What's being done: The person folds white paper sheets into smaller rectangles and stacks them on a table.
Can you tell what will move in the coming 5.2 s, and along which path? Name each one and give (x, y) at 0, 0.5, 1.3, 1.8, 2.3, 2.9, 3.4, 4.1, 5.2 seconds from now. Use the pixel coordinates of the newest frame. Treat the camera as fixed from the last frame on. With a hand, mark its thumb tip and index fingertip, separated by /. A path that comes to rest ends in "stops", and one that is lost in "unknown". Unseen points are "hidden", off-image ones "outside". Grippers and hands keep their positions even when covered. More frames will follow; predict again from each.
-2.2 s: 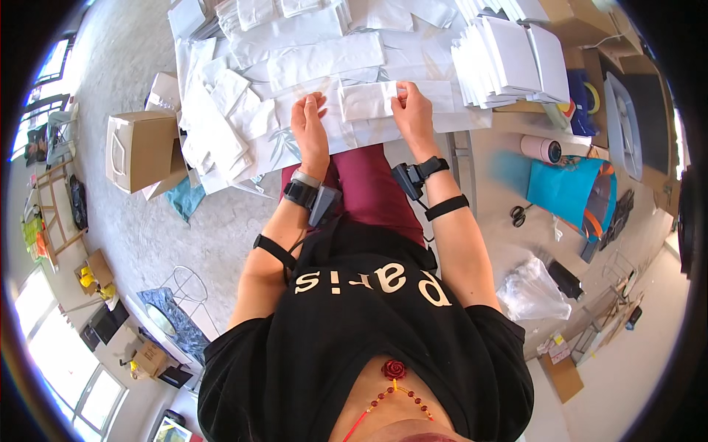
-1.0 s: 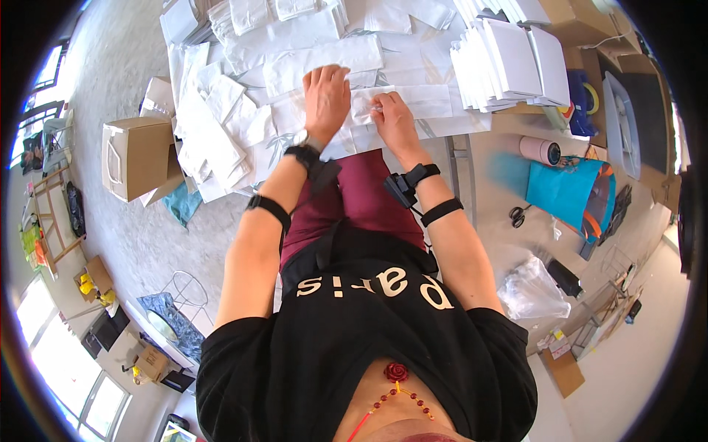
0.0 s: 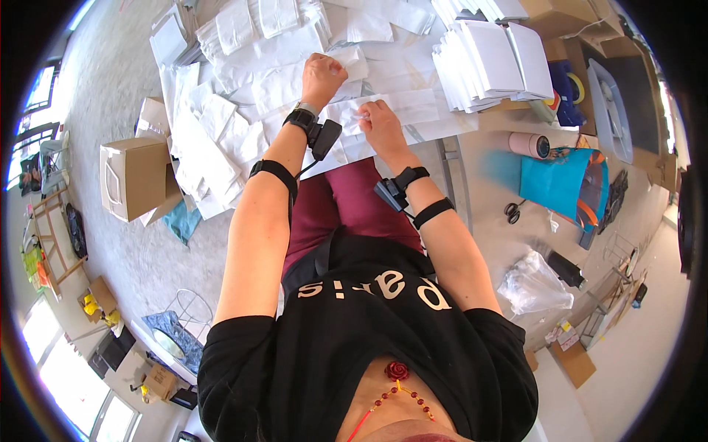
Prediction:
white paper sheet: (304, 77) (302, 74) (305, 85) (312, 84) (280, 73) (214, 72) (264, 75) (327, 130) (325, 113)
white paper sheet: hidden hidden hidden (326, 73) (297, 64) (323, 67) (311, 76) stops
left hand: (341, 71)/(338, 68) (316, 61)/(318, 61) (310, 87)/(305, 83) (315, 83)/(312, 80) (264, 68)/(267, 65) (181, 76)/(186, 71) (259, 96)/(258, 90) (325, 131)/(326, 125) (320, 120)/(319, 114)
right hand: (363, 121)/(361, 112) (364, 121)/(363, 111) (315, 90)/(321, 87) (326, 79)/(327, 78) (299, 55)/(300, 55) (373, 55)/(370, 57) (318, 83)/(319, 79) (337, 125)/(337, 121) (340, 114)/(339, 109)

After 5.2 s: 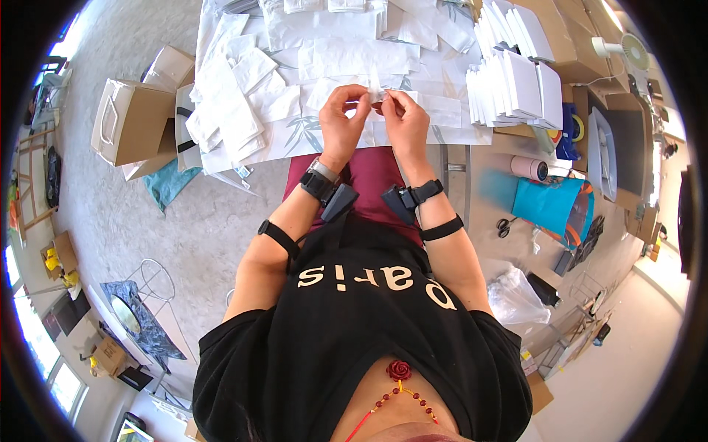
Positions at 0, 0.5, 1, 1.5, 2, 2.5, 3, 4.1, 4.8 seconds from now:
white paper sheet: (374, 91) (356, 102) (358, 103) (347, 107) (348, 103) (347, 103) (350, 101) (359, 102) (360, 102)
left hand: (365, 97)/(365, 91) (302, 92)/(292, 92) (319, 103)/(305, 90) (306, 115)/(294, 110) (306, 111)/(294, 106) (305, 109)/(294, 104) (329, 114)/(314, 97) (356, 125)/(357, 74) (356, 124)/(357, 74)
right hand: (385, 97)/(383, 93) (420, 113)/(413, 112) (418, 118)/(413, 117) (407, 120)/(406, 120) (406, 121)/(407, 124) (405, 121)/(408, 124) (448, 124)/(458, 123) (403, 126)/(413, 91) (406, 126)/(413, 91)

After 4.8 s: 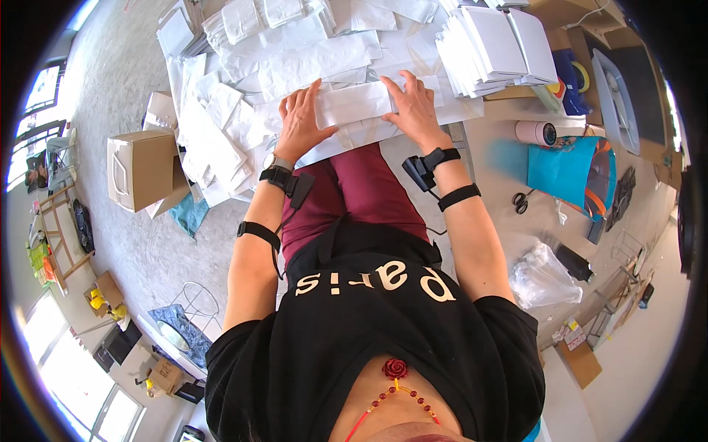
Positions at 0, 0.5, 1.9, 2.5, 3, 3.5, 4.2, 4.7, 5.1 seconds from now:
white paper sheet: (435, 90) (435, 90) (413, 93) (411, 93) (399, 86) (375, 98) (366, 99) stops
left hand: (334, 129)/(318, 80) (336, 127)/(323, 80) (387, 105)/(385, 87) (388, 106)/(385, 86) (388, 106)/(387, 86) (361, 82)/(367, 91) (343, 103)/(336, 107) (344, 105)/(337, 110) (343, 109)/(335, 114)
right hand: (387, 117)/(383, 80) (388, 115)/(381, 79) (440, 96)/(445, 96) (434, 98)/(440, 98) (415, 90)/(424, 82) (379, 98)/(388, 87) (394, 96)/(395, 88) (387, 95)/(384, 85) (385, 102)/(382, 86)

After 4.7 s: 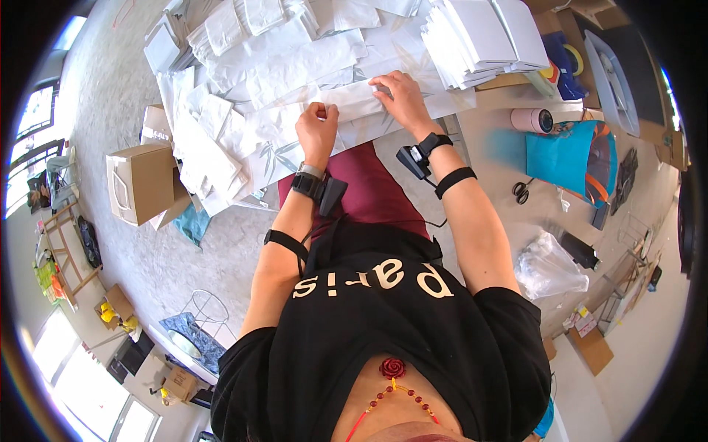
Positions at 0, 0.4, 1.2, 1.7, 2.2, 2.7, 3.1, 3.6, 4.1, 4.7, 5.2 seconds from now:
white paper sheet: (352, 102) (352, 102) (348, 104) (336, 115) (336, 115) (336, 115) (336, 115) hidden hidden hidden hidden
white paper sheet: (283, 120) (283, 120) (283, 120) (277, 133) (264, 139) (272, 130) stops
white paper sheet: hidden hidden hidden hidden (242, 140) (275, 114) (324, 105) (347, 101) (354, 99) stops
left hand: (333, 107)/(327, 111) (332, 110)/(326, 115) (355, 133)/(337, 103) (258, 132)/(248, 134) (312, 112)/(291, 106) (310, 129)/(270, 120) (307, 128)/(283, 118) (346, 116)/(339, 103) (347, 125)/(345, 118) (339, 129)/(317, 113) (340, 127)/(324, 110)
right hand: (376, 93)/(373, 83) (375, 100)/(370, 84) (378, 107)/(371, 82) (372, 101)/(371, 73) (292, 92)/(304, 85) (352, 58)/(352, 59) (389, 68)/(390, 70) (416, 72)/(414, 73) (427, 76)/(431, 71) stops

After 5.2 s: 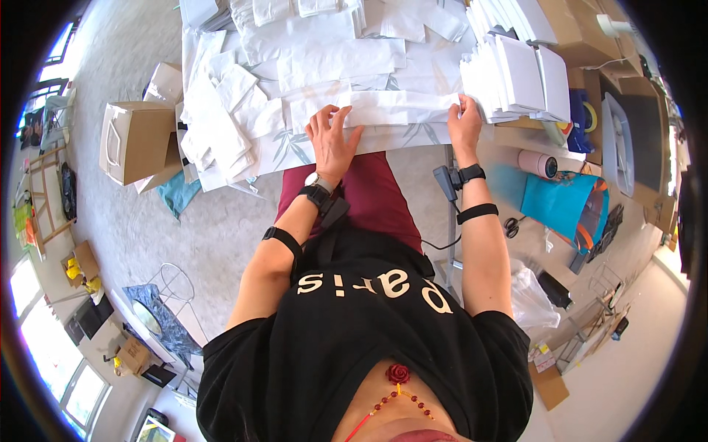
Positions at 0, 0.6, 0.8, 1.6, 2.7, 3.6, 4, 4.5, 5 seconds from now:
white paper sheet: (302, 113) (302, 113) (302, 113) (319, 113) (343, 101) (379, 101) (379, 107) stops
white paper sheet: (400, 107) (401, 106) (402, 107) (452, 104) stops
left hand: (360, 129)/(350, 108) (367, 137)/(363, 118) (366, 137)/(363, 118) (299, 124)/(284, 119) (328, 102)/(332, 99) (358, 97)/(369, 94) (331, 93)/(342, 90) (377, 139)/(370, 101) (374, 136)/(370, 103)
right hand: (454, 104)/(459, 96) (454, 107)/(459, 95) (454, 110)/(460, 97) (358, 112)/(354, 99) (353, 123)/(348, 98) (381, 119)/(399, 96) (404, 109)/(410, 98) (407, 110)/(412, 97) (385, 111)/(383, 99)

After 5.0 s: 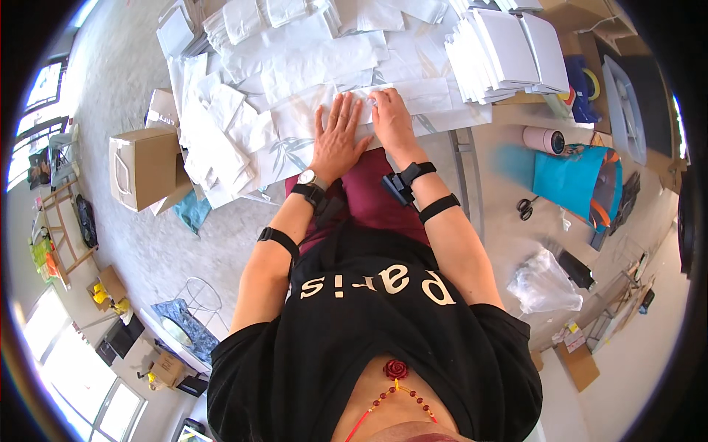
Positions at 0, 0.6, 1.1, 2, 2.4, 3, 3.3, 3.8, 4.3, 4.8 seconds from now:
white paper sheet: (321, 62) (321, 62) (322, 60) (321, 69) (330, 111) (332, 112) (331, 112) (326, 115) stops
left hand: (368, 135)/(359, 101) (287, 79)/(273, 77) (284, 77)/(276, 77) (279, 87)/(274, 92) (291, 123)/(287, 126) (292, 126)/(287, 130) (291, 126)/(285, 130) (294, 131)/(281, 129) (385, 110)/(385, 92) (395, 113)/(391, 86)
right hand: (375, 107)/(372, 95) (385, 53)/(395, 43) (386, 48)/(391, 46) (389, 58)/(393, 55) (390, 103)/(402, 93) (393, 107)/(403, 98) (393, 106)/(403, 96) (412, 102)/(423, 94) (442, 105)/(454, 101) (445, 100)/(451, 100)

